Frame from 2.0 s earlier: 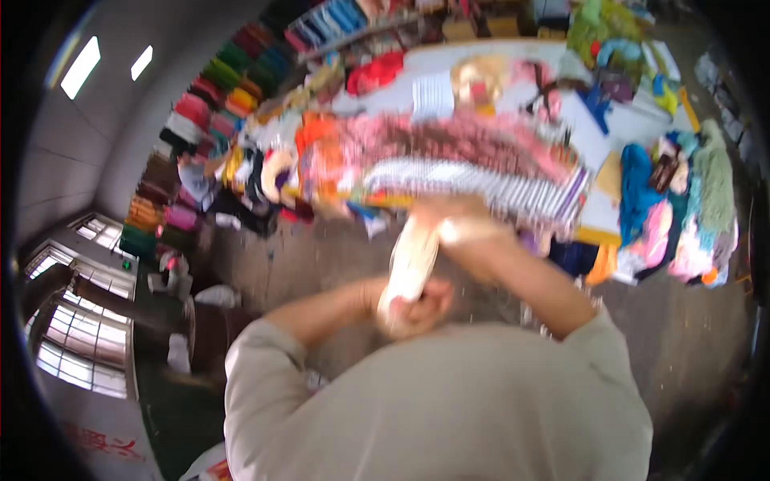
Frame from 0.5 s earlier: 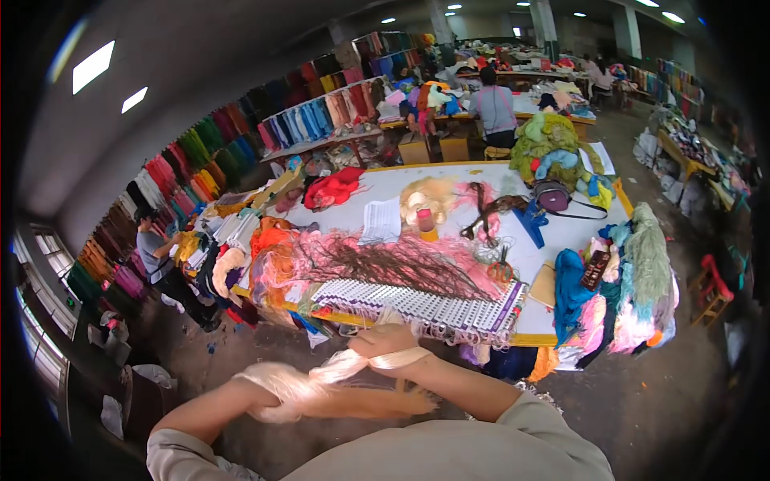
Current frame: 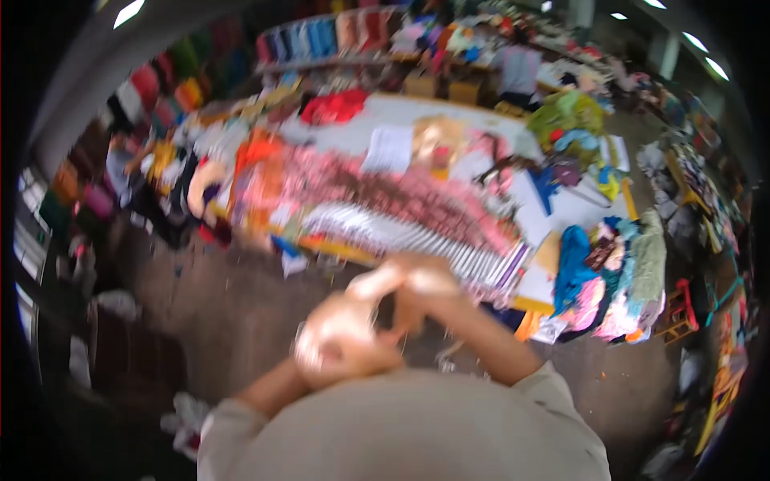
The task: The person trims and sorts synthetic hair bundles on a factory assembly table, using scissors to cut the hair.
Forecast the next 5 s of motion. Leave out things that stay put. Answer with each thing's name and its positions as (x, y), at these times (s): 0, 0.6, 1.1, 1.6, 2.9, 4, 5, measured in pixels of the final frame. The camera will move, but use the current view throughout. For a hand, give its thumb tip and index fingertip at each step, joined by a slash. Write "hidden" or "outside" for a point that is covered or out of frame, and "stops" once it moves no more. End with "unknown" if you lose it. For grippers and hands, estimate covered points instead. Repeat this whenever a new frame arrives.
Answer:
large cream yarn skein: (349, 325) (311, 249) (322, 233) (337, 195) (430, 67) (434, 133) (434, 133)
thin cream yarn bundle: hidden hidden hidden hidden (430, 332) (390, 226) (346, 192)
left hand: (395, 348)/(408, 313) (280, 213)/(293, 215) (314, 209)/(312, 209) (315, 182)/(323, 178) (410, 50)/(414, 45) (326, 136)/(330, 140) (288, 112)/(290, 113)
right hand: (392, 281)/(393, 279) (295, 242)/(313, 242) (328, 186)/(336, 190) (312, 165)/(324, 159) (412, 278)/(410, 288) (344, 151)/(344, 148) (313, 158)/(315, 163)

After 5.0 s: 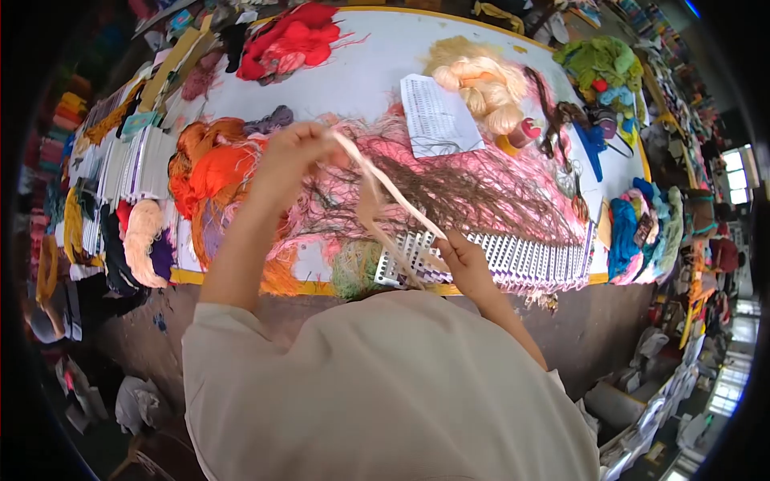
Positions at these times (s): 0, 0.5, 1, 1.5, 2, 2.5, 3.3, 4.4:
thin cream yarn bundle: (383, 186) (324, 115) (305, 98) stops
bright orange yarn bundle: hidden hidden hidden hidden hidden hidden (178, 193) (358, 325)
left hand: (326, 136)/(329, 135) (357, 64)/(352, 65) (667, 140)/(670, 139) (674, 121)/(677, 109) (655, 95)/(661, 72) (438, 230)/(437, 229) (190, 188)/(192, 194) (362, 338)/(354, 307)
right hand: (441, 243)/(440, 246) (493, 275)/(497, 266) (522, 239)/(522, 230) (523, 230)/(522, 221) (520, 220)/(520, 213) (465, 210)/(457, 204) (456, 262)/(455, 262) (393, 330)/(393, 314)

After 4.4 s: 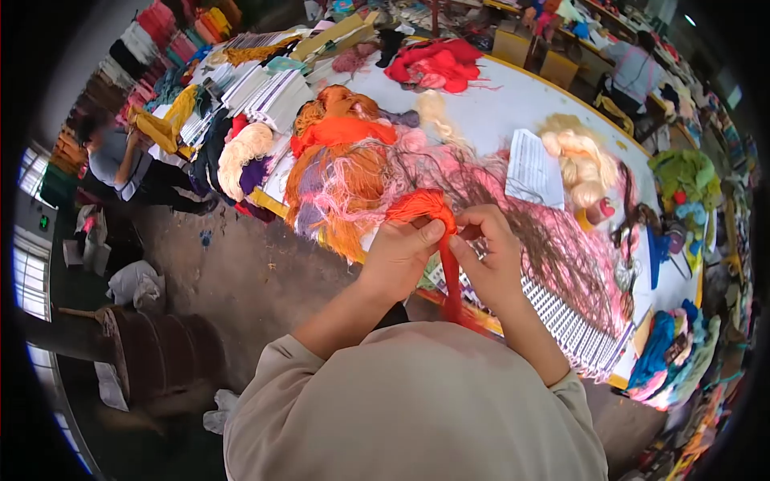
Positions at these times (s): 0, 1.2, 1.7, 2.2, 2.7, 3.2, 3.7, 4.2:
bright orange yarn bundle: (433, 216) (379, 204) (405, 221) (402, 228) (406, 230) (400, 221) (399, 235) (407, 234)
left hand: (434, 220)/(438, 200) (378, 209)/(378, 193) (402, 225)/(401, 213) (397, 232)/(404, 219) (402, 238)/(405, 224) (397, 231)/(399, 221) (397, 236)/(401, 225) (404, 232)/(407, 230)
right hand: (454, 241)/(461, 224) (396, 217)/(398, 217) (423, 230)/(424, 215) (412, 237)/(414, 225) (417, 237)/(414, 224) (417, 231)/(412, 217) (409, 238)/(407, 229) (422, 235)/(421, 221)

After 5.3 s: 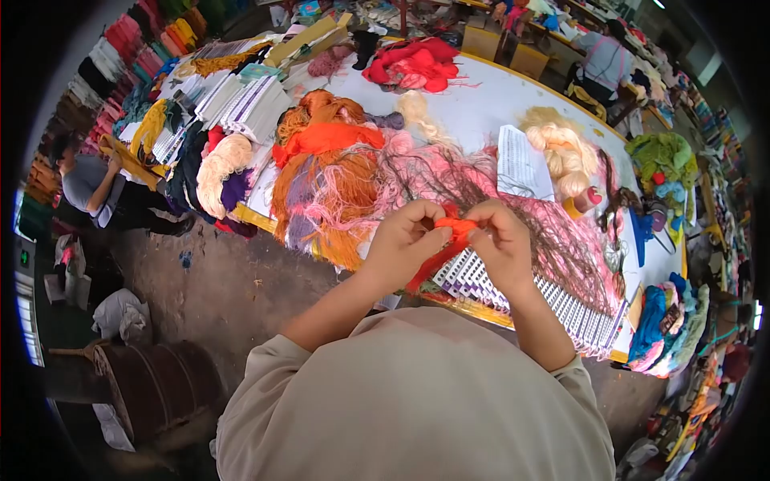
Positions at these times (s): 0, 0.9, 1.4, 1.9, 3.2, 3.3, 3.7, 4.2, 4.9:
bright orange yarn bundle: (452, 234) (454, 230) (471, 214) (493, 192) (411, 185) (412, 187) (416, 190) (423, 191) (421, 178)
left hand: (447, 229)/(447, 222) (463, 208)/(464, 204) (466, 196)/(473, 195) (438, 216)/(414, 228) (416, 147)/(447, 167) (420, 153)/(447, 173) (428, 170)/(446, 183) (422, 151)/(462, 182) (437, 177)/(456, 181)
right hand: (467, 234)/(466, 218) (479, 223)/(475, 189) (482, 233)/(473, 204) (541, 178)/(531, 167) (431, 185)/(430, 185) (430, 184)/(429, 184) (447, 193)/(444, 192) (460, 197)/(457, 196) (452, 190)/(448, 190)

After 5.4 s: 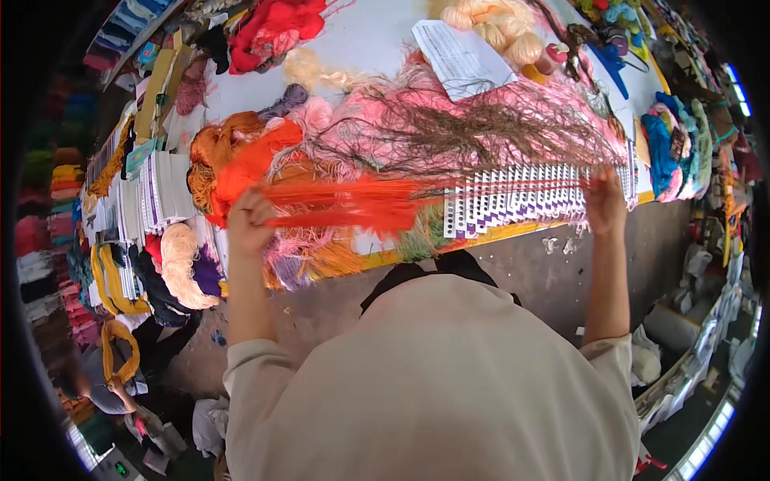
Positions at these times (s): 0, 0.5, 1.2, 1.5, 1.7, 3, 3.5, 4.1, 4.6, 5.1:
bright orange yarn bundle: (343, 202) (344, 202) (391, 195) (390, 197) (385, 196) (336, 190) (407, 187) (416, 187) (423, 184) (425, 167)
left hand: (247, 188)/(249, 189) (298, 207)/(304, 195) (450, 193)/(452, 196) (448, 198)/(446, 202) (426, 191)/(430, 194) (290, 177)/(301, 184) (420, 162)/(447, 154) (411, 156)/(450, 158) (427, 156)/(458, 151) (447, 160)/(460, 148)
right hand: (613, 170)/(609, 174) (611, 157)/(611, 159) (463, 190)/(462, 189) (463, 191)/(462, 190) (464, 189)/(463, 191) (455, 208)/(461, 197) (440, 183)/(436, 176) (451, 176)/(448, 178) (451, 177)/(448, 179) (466, 169)/(464, 172)

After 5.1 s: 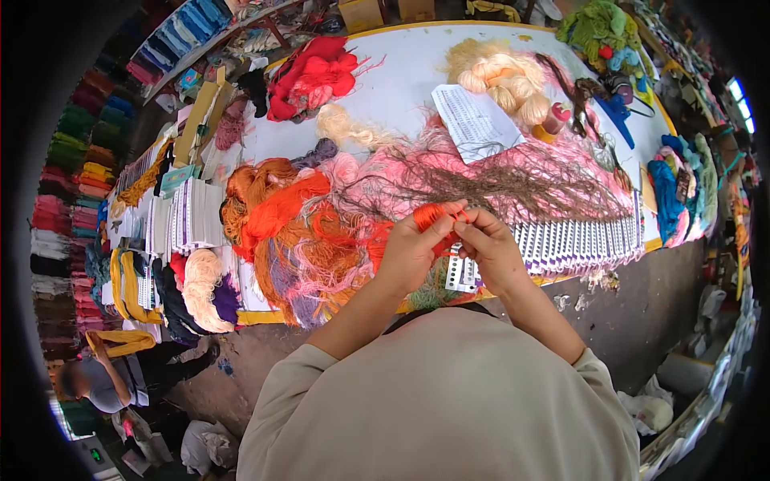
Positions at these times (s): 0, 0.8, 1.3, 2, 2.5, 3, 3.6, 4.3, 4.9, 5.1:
bright orange yarn bundle: (427, 221) (363, 228) (372, 234) (411, 237) (406, 240) (410, 237) (385, 239) (416, 231) (422, 236) (424, 236)
left hand: (444, 216)/(457, 206) (248, 217)/(248, 216) (416, 239)/(424, 244) (473, 244)/(471, 248) (450, 245)/(452, 249) (462, 245)/(467, 246) (347, 223)/(353, 227) (413, 209)/(444, 201) (424, 214)/(456, 207) (422, 212)/(452, 207)
right hand: (460, 224)/(459, 226) (623, 214)/(621, 216) (535, 221)/(533, 219) (478, 238)/(480, 237) (477, 243)/(477, 241) (474, 247)/(473, 243) (472, 254)/(475, 243) (440, 229)/(435, 221) (444, 234)/(442, 233) (456, 225)/(451, 227)

